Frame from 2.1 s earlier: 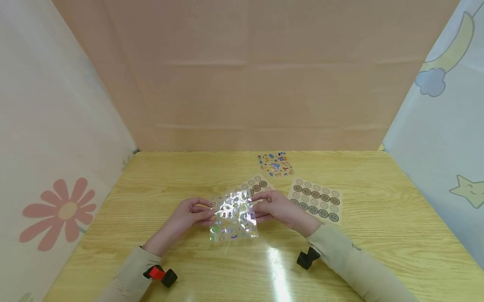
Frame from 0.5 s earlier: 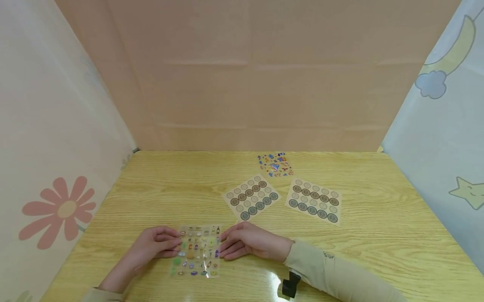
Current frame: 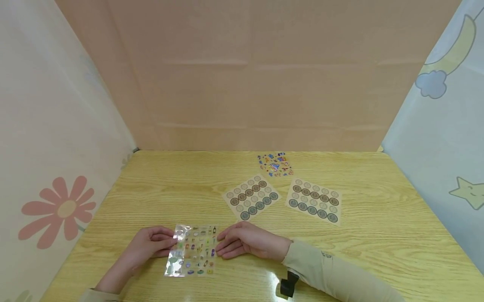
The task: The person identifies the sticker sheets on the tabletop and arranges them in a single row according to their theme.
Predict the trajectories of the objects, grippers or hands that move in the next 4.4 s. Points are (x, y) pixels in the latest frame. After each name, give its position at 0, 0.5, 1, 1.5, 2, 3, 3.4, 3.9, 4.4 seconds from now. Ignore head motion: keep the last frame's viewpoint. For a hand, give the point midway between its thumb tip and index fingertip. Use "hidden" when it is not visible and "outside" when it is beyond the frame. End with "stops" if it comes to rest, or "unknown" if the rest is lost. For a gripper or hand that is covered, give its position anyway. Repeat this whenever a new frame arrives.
left hand: (176, 242) (176, 238) (177, 237) (177, 236) (176, 236) (175, 237) (174, 237) (186, 228) (222, 213)
right hand: (222, 244) (222, 240) (223, 239) (224, 238) (225, 237) (226, 236) (227, 235) (234, 224) (248, 209)

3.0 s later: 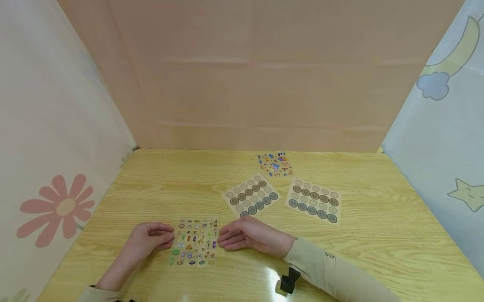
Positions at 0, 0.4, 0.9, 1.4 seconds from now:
left hand: (174, 237) (173, 237) (185, 228) (222, 213)
right hand: (225, 236) (227, 235) (234, 224) (248, 209)

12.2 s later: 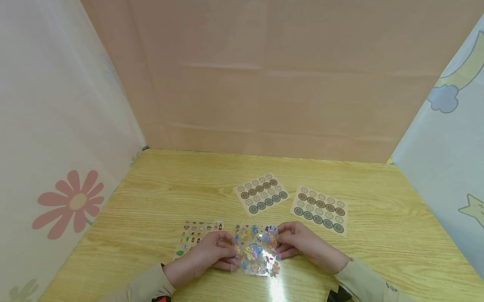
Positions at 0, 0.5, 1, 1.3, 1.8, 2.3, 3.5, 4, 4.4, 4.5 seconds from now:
left hand: (239, 251) (235, 246) (233, 245) (232, 247) (230, 248) (230, 249) (231, 245) (234, 208) (238, 189) (239, 188)
right hand: (278, 241) (279, 235) (280, 234) (281, 235) (282, 237) (282, 235) (287, 232) (296, 208) (295, 195) (293, 193)

